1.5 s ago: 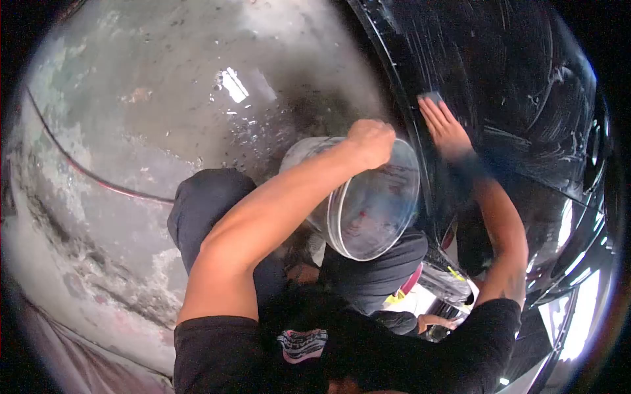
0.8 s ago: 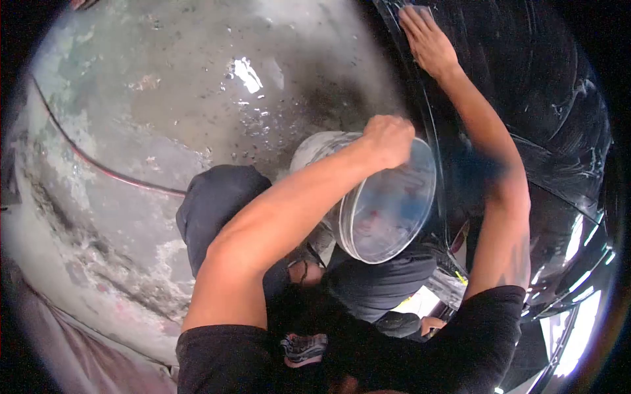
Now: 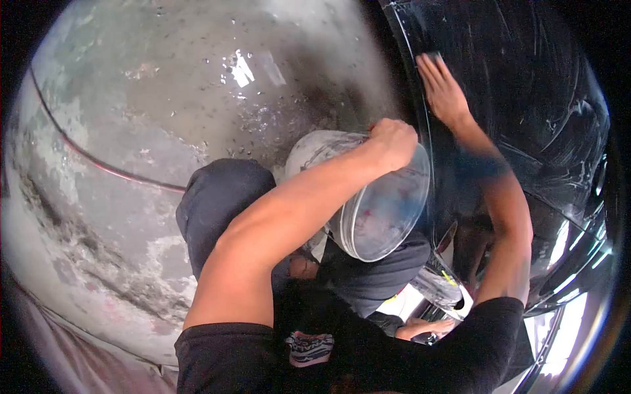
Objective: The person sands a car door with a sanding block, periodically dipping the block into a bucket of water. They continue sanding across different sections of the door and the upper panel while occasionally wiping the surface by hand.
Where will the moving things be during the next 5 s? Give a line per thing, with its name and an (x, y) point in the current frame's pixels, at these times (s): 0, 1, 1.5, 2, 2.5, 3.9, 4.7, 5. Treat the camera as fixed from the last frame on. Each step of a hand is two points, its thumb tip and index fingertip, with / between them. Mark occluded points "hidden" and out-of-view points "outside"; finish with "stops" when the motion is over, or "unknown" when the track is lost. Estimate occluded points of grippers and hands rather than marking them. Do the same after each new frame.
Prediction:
grey-green sandpaper pad: (430, 61) (412, 10) (423, 21) (420, 23) (429, 62) (448, 133) (439, 139) (441, 131)
right hand: (427, 91)/(423, 66) (408, 35)/(406, 12) (422, 55)/(416, 30) (416, 49)/(413, 25) (427, 94)/(425, 69) (449, 162)/(442, 140) (437, 166)/(435, 149) (442, 157)/(438, 139)

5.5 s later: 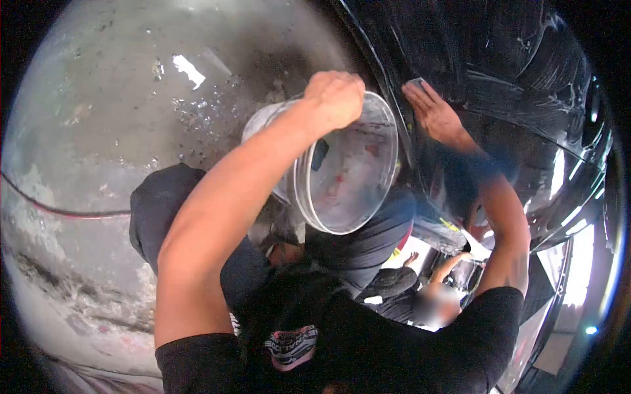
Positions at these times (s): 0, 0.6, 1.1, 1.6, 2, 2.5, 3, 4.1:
white plastic bucket: (333, 161) (333, 161) (335, 159) (337, 159) (341, 158) (342, 158) (354, 158) (358, 161)
grey-green sandpaper pad: (416, 88) (383, 1) outside outside (443, 67) (430, 60) (425, 76) outside
right hand: (416, 109)/(407, 86) (388, 35)/(371, 8) (384, 14)/outside (389, 15)/outside (411, 72)/(424, 48) (406, 73)/(411, 47) (397, 85)/(409, 62) outside

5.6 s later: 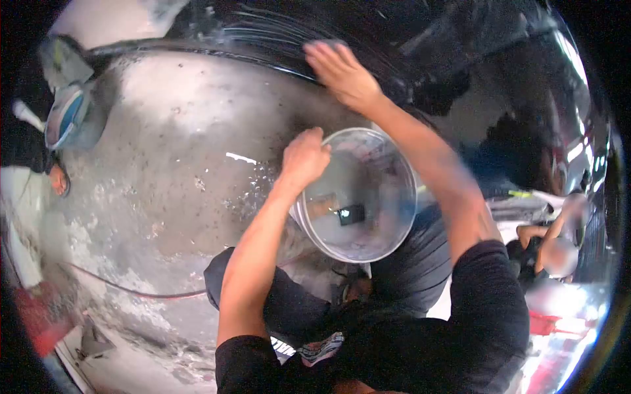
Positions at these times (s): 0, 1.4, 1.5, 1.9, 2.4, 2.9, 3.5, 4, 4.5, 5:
grey-green sandpaper pad: (327, 50) (326, 129) (316, 121) (235, 29) (209, 23) (213, 37) (257, 50) (258, 53) (228, 45) (212, 39)
left hand: (328, 149)/(319, 142) (311, 107)/(319, 101) (296, 103)/(313, 101) (259, 14)/(230, 18) (225, 14)/(199, 20) (235, 28)/(211, 31) (277, 47)/(243, 45) (283, 52)/(245, 47) (247, 39)/(215, 43) (231, 39)/(203, 40)
right hand: (329, 80)/(312, 56) (334, 117)/(322, 111) (335, 108)/(326, 102) (331, 123)/(336, 127) (326, 118)/(335, 123) (327, 119)/(338, 127) stops

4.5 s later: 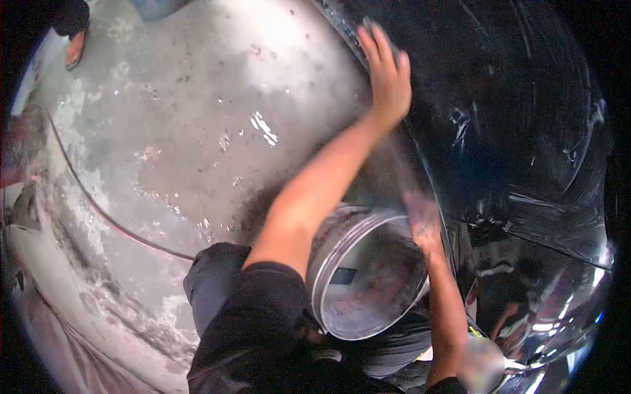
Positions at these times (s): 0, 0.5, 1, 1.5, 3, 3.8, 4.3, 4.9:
grey-green sandpaper pad: (381, 41) (373, 22) (364, 31) (385, 63) (402, 81) (365, 12) (386, 38) (396, 60)
left hand: (403, 55)/(371, 28) (390, 41)/(363, 13) (384, 39)/(352, 20) (408, 84)/(377, 59) (421, 104)/(395, 69) (386, 28)/(351, 6) (406, 60)/(376, 31) (415, 83)/(382, 47)

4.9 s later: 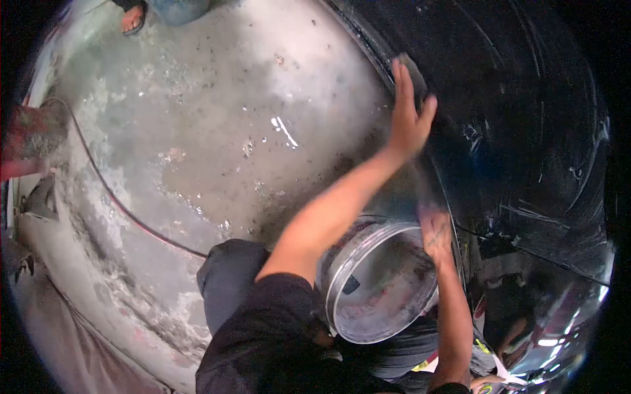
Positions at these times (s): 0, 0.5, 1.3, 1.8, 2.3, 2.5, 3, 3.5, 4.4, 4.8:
white plastic bucket: (381, 280) (379, 277) (379, 281) (381, 281) (378, 279) (378, 280) (382, 282) (382, 284) (393, 311) (389, 310)
grey-green sandpaper pad: (413, 77) (379, 42) (427, 112) (415, 73) (394, 60) (370, 26) (386, 12) (427, 42) (430, 251) hidden
left hand: (431, 99)/(400, 64) (399, 53)/(368, 32) (449, 123)/(418, 106) (437, 88)/(402, 64) (411, 73)/(384, 54) (389, 33)/(361, 20) (412, 26)/(381, 4) (453, 66)/(422, 34) (440, 249)/(437, 231) (419, 281)/(433, 266)
right hand: (421, 204)/(421, 216) (418, 204)/(418, 212) (418, 209)/(419, 219) (423, 206)/(423, 218) (422, 206)/(423, 218) (422, 206)/(422, 218) (424, 207)/(422, 211) (425, 208)/(423, 207) (434, 264)/(439, 240) (373, 252)/(377, 238)

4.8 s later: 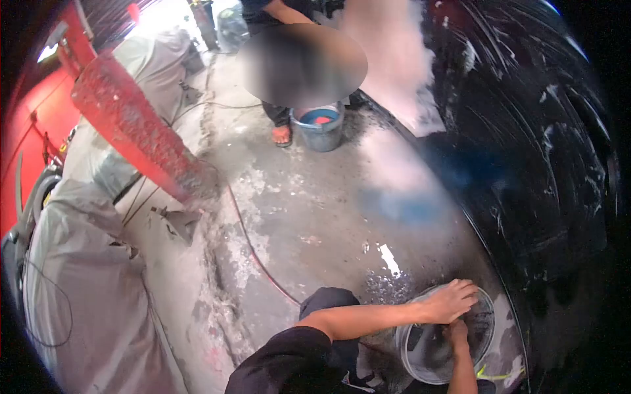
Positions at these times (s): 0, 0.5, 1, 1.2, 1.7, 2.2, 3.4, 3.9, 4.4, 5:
left hand: (467, 309)/(475, 297) (447, 297)/(461, 276) (449, 290)/(459, 281) (449, 291)/(460, 281) (446, 292)/(460, 284) (449, 293)/(462, 283) (455, 301)/(469, 279) (458, 291)/(464, 283) stops
right hand: (445, 329)/(449, 317) (415, 331)/(418, 325) (411, 333)/(414, 331) (412, 336)/(413, 334) (399, 336)/(404, 333) (422, 341)/(423, 336) (412, 328)/(413, 321) (410, 336)/(410, 326) (423, 339)/(422, 325) (413, 341)/(415, 340)

